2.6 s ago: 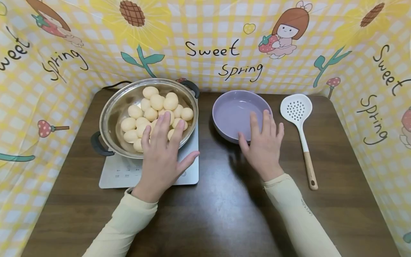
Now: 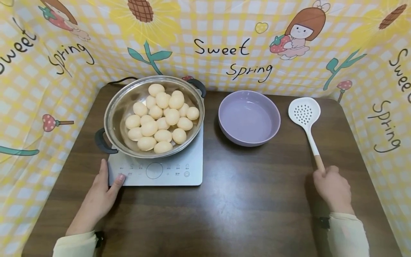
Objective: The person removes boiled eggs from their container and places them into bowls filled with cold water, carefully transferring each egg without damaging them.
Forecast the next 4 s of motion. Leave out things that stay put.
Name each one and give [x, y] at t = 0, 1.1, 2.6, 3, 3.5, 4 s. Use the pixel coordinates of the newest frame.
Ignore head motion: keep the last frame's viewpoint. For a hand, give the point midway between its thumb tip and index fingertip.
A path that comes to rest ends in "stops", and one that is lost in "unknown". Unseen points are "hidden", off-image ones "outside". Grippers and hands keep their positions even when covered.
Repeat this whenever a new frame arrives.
white slotted spoon with wooden handle: [311, 139] [310, 123] [208, 112] [202, 117] [193, 123] [186, 132]
pale boiled egg: [172, 116] [172, 116] [172, 116] [172, 116] [172, 116] [165, 132]
left hand: [107, 166] [113, 168] [112, 173] stops
right hand: [315, 172] [325, 168] [246, 145] [243, 143] [236, 144] [231, 149]

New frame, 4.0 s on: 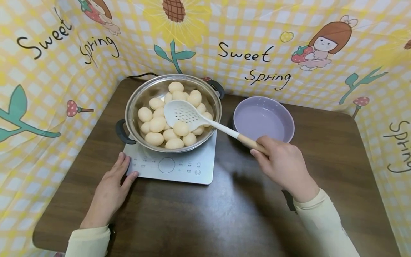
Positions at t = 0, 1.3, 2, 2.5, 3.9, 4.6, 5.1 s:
white slotted spoon with wooden handle: [218, 126] [213, 132] [233, 129] [253, 126] [286, 133] [287, 131] [287, 129]
pale boiled egg: [182, 128] [175, 129] [195, 118] [218, 112] [255, 118] [255, 120] [254, 123]
right hand: [248, 151] [246, 152] [265, 149] [289, 149] [311, 157] stops

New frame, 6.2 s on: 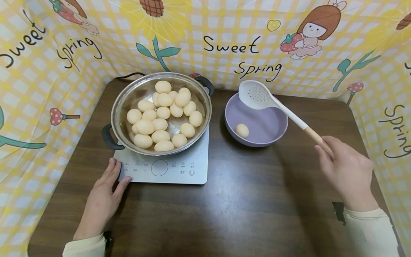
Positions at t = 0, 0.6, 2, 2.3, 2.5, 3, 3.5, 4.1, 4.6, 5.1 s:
white slotted spoon with wooden handle: [285, 110] [279, 120] [223, 90] [222, 91] [218, 95] [212, 109] [212, 119] [206, 114] [206, 117] [200, 121]
right hand: [312, 142] [306, 147] [249, 120] [243, 120] [242, 122] [243, 134] [241, 139] [241, 129] [235, 128] [234, 130]

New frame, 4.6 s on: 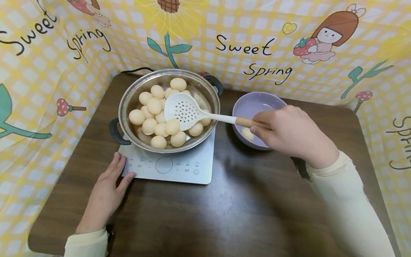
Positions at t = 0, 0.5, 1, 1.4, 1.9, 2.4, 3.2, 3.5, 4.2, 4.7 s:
white slotted spoon with wooden handle: [216, 117] [210, 121] [218, 127] [216, 130] [209, 131] [216, 123] [227, 121] [231, 122] [245, 122] [263, 125]
pale boiled egg: [178, 139] [178, 139] [179, 141] [170, 136] [164, 128] [181, 107] [204, 114] [209, 113] [225, 113] [245, 113]
right hand: [246, 130] [244, 132] [252, 134] [251, 136] [250, 137] [253, 132] [265, 133] [270, 133] [286, 135] [305, 139]

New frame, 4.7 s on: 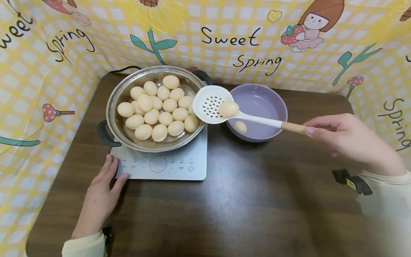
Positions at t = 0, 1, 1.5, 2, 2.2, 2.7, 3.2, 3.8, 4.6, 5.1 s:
white slotted spoon with wooden handle: [253, 119] [287, 126] [290, 122] [293, 116] [291, 116] [294, 111] [294, 107] [299, 104] [287, 119] [296, 109]
pale boiled egg: [229, 109] [270, 115] [263, 110] [254, 108] [257, 122] stops
right hand: [295, 130] [326, 143] [319, 141] [318, 139] [317, 140] [318, 138] [320, 140] [318, 144] [312, 145] [318, 140]

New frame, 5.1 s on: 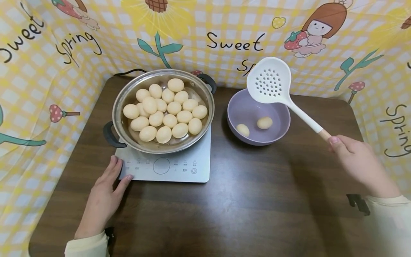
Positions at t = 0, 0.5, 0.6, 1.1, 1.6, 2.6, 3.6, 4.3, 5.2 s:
white slotted spoon with wooden handle: [299, 112] [294, 106] [289, 104] [240, 97] [205, 92] [194, 117] [202, 120] [217, 117] [236, 116]
pale boiled egg: [150, 105] [150, 105] [150, 105] [150, 105] [150, 105] [155, 125] [171, 119] [188, 111] [205, 110]
right hand: [321, 143] [320, 134] [315, 131] [270, 121] [233, 115] [220, 130] [230, 129] [248, 128] [265, 129]

